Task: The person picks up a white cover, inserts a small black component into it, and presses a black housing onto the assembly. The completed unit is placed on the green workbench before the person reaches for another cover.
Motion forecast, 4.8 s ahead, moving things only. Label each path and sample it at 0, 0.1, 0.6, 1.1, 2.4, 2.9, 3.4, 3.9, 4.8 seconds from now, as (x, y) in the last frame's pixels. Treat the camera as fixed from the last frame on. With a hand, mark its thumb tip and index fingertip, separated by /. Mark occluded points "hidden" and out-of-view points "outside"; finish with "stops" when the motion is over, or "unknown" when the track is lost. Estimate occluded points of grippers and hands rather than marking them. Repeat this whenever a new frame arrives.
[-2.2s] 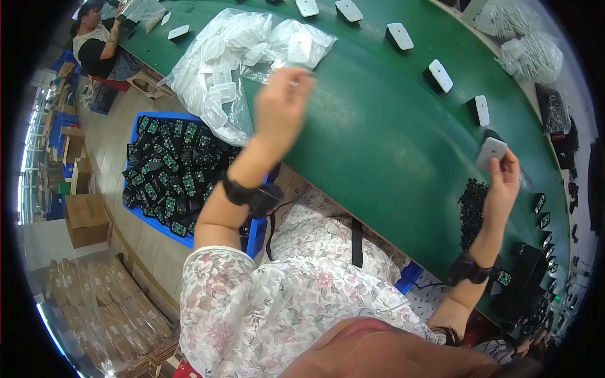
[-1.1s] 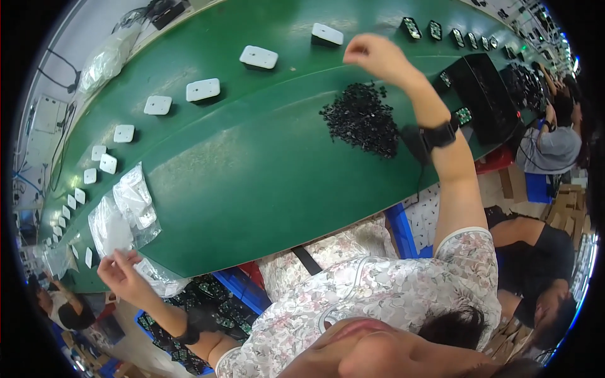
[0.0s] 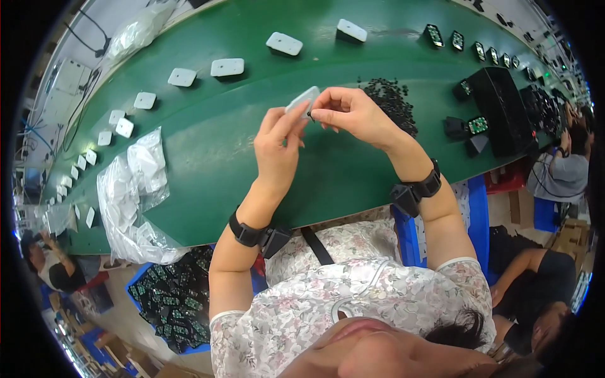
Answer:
white plastic cover: (302, 102) (299, 103) (303, 127) (302, 112) (281, 129) (251, 159) (283, 148) (283, 140) (284, 125)
black housing with circuit board: (433, 36) (433, 36) (433, 36) (433, 36) (433, 36) (413, 24) (327, 158) (274, 156) (276, 109)
small black plastic component: (310, 113) (303, 118) (303, 123) (303, 121) (276, 125) (279, 136) (281, 147) hidden hidden
left hand: (299, 120)/(304, 103) (297, 123)/(303, 107) (299, 129)/(301, 123) (296, 129)/(298, 121) (260, 120)/(265, 115) (250, 150)/(233, 137) (274, 161)/(275, 135) (255, 164)/(272, 139) (286, 141)/(282, 129)
right hand: (315, 111)/(314, 112) (307, 114)/(308, 117) (318, 127)/(312, 120) (317, 121)/(321, 117) (318, 91)/(329, 77) (402, 31)/(412, 23) (344, 167)/(329, 148) (298, 153)/(282, 136) (293, 129)/(285, 98)

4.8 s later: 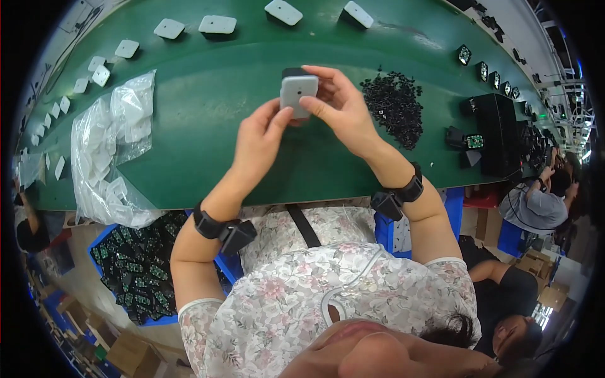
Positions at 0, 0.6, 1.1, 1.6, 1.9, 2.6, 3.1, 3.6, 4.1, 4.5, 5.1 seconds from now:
white plastic cover: (299, 96) (417, 43) (399, 33) stops
white plastic cover: hidden hidden hidden (145, 150) (145, 162) (272, 90) (306, 90) (311, 97) (308, 92) (313, 90) (315, 85)
black housing with circuit board: (296, 77) (412, 48) (390, 38) stops
left hand: (290, 115)/(286, 100) (187, 160)/(184, 145) (126, 144)/(118, 139) (151, 153)/(139, 141) (159, 162)/(137, 153) (257, 96)/(257, 74) (295, 92)/(299, 82) (310, 103)/(312, 94) (303, 104)/(310, 95) (300, 101)/(303, 93) (305, 100)/(307, 95)
right hand: (305, 103)/(302, 68) (424, 40)/(421, 35) (432, 35)/(427, 31) (419, 83)/(411, 76) (409, 95)/(400, 88) (391, 70)/(394, 66) (376, 71)/(381, 71) (316, 88)/(318, 88) (317, 102)/(320, 103) (321, 94)/(325, 93) (316, 92)/(325, 94)

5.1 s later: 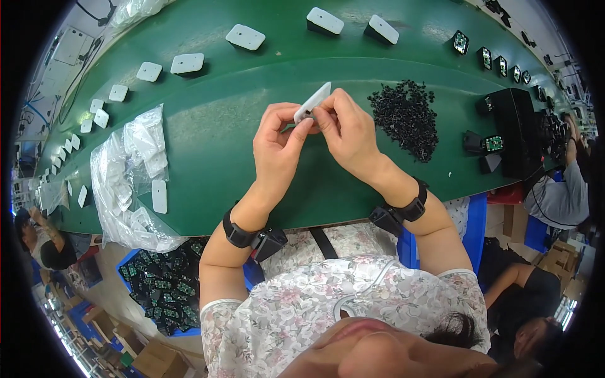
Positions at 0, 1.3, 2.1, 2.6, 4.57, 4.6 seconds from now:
white plastic cover: (313, 102) (307, 107) (258, 127) (279, 131) (422, 44) (420, 44)
black housing with circuit board: (484, 106) (484, 106) (478, 93) (338, 163) (417, 50) (414, 50)
small black plastic component: (308, 113) (302, 109) (259, 124) (279, 131) hidden hidden
left hand: (306, 119)/(307, 113) (285, 111)/(290, 103) (272, 129)/(245, 111) (268, 145)/(269, 120) (193, 195)/(187, 188) (181, 199)/(175, 194)
right hand: (315, 110)/(325, 110) (309, 115)/(320, 103) (468, 94)/(472, 81) (348, 171)/(343, 148) (419, 38)/(414, 30) (422, 38)/(417, 31)

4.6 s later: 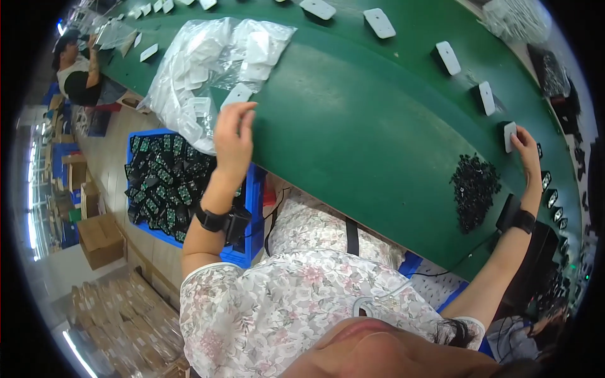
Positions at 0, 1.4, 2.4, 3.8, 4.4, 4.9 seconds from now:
white plastic cover: (510, 137) (486, 102) stops
white plastic cover: (236, 98) (431, 131) (431, 123) (436, 118) (435, 131) (404, 112)
black housing with circuit board: (504, 138) (478, 104) stops
small black plastic component: hidden hidden (428, 124) (422, 119) (407, 111) (397, 106)
left hand: (257, 113)/(255, 104) (423, 120)/(431, 109) (417, 120)/(426, 106) (408, 116)/(409, 114) (419, 120)/(416, 121) (396, 88)/(398, 91)
right hand: (514, 134)/(513, 126) (450, 122)/(451, 131) (436, 136)/(440, 135) (427, 126)/(431, 128) (420, 134)/(428, 135) (440, 135)/(448, 131)

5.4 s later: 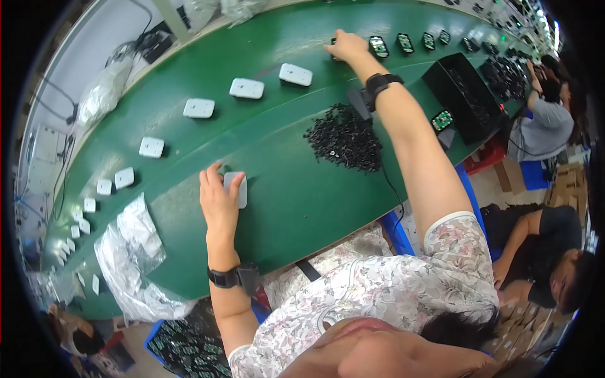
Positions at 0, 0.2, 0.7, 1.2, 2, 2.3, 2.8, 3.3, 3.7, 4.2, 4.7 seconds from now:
white plastic cover: (235, 190) (238, 188) (246, 195) (243, 190) (239, 183) (249, 180) (290, 107) (331, 53) (301, 68) stops
white plastic cover: hidden hidden hidden hidden hidden hidden hidden (134, 275) (133, 266) (181, 225) (243, 172)
black housing with circuit board: (337, 48) (305, 67) (279, 183) (244, 197) (228, 177) (237, 173) (277, 95) (328, 60) (298, 76) stops
small black plastic component: (235, 183) (236, 187) (247, 194) hidden hidden hidden hidden hidden hidden hidden hidden
left hand: (235, 173)/(219, 165) (250, 190)/(221, 173) (241, 209)/(231, 186) (229, 219)/(232, 195) (234, 195)/(225, 185) (245, 193)/(244, 185) (244, 200)/(235, 187) (139, 277)/(135, 278) (133, 267)/(129, 273) (180, 229)/(169, 224) (236, 169)/(239, 160)
right hand: (325, 45)/(338, 37) (304, 76)/(298, 59) (295, 188)/(276, 176) (255, 198)/(239, 192) (237, 173)/(227, 163) (250, 183)/(241, 161) (290, 90)/(281, 78) (327, 43)/(324, 41) (333, 54)/(329, 49) (331, 140)/(334, 135) (255, 153)/(264, 149)

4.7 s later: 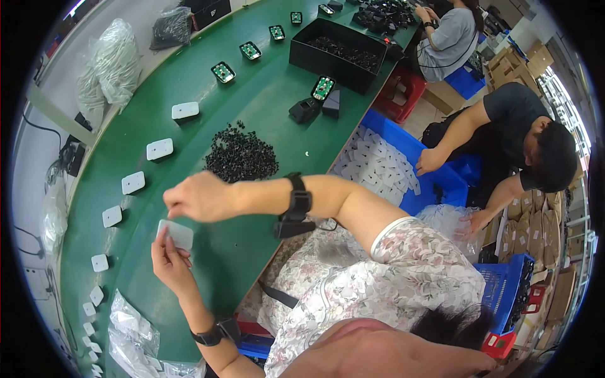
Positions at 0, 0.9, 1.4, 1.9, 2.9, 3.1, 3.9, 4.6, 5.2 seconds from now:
white plastic cover: (176, 235) (180, 240) (177, 238) (176, 231) (172, 248) (176, 259) (190, 252) (185, 250) (181, 248)
black housing with circuit board: (223, 72) (223, 72) (223, 72) (223, 72) (223, 72) (210, 75) (221, 240) (183, 263) (162, 259)
small black plastic component: hidden (177, 236) (176, 240) (180, 237) (168, 248) (171, 258) (189, 250) hidden hidden
left hand: (168, 236)/(167, 227) (178, 244)/(175, 241) (180, 243)/(171, 234) (179, 243)/(177, 238) (156, 252)/(160, 249) (155, 253)/(157, 251) (191, 264)/(173, 244) (189, 279)/(180, 252) (186, 259)/(174, 253)
right hand: (171, 215)/(179, 207) (179, 234)/(180, 229) (182, 234)/(184, 227) (182, 233)/(187, 230) (164, 174)/(167, 152) (197, 86)/(206, 61) (241, 233)/(217, 227) (206, 248)/(182, 248) (185, 243)/(164, 232)

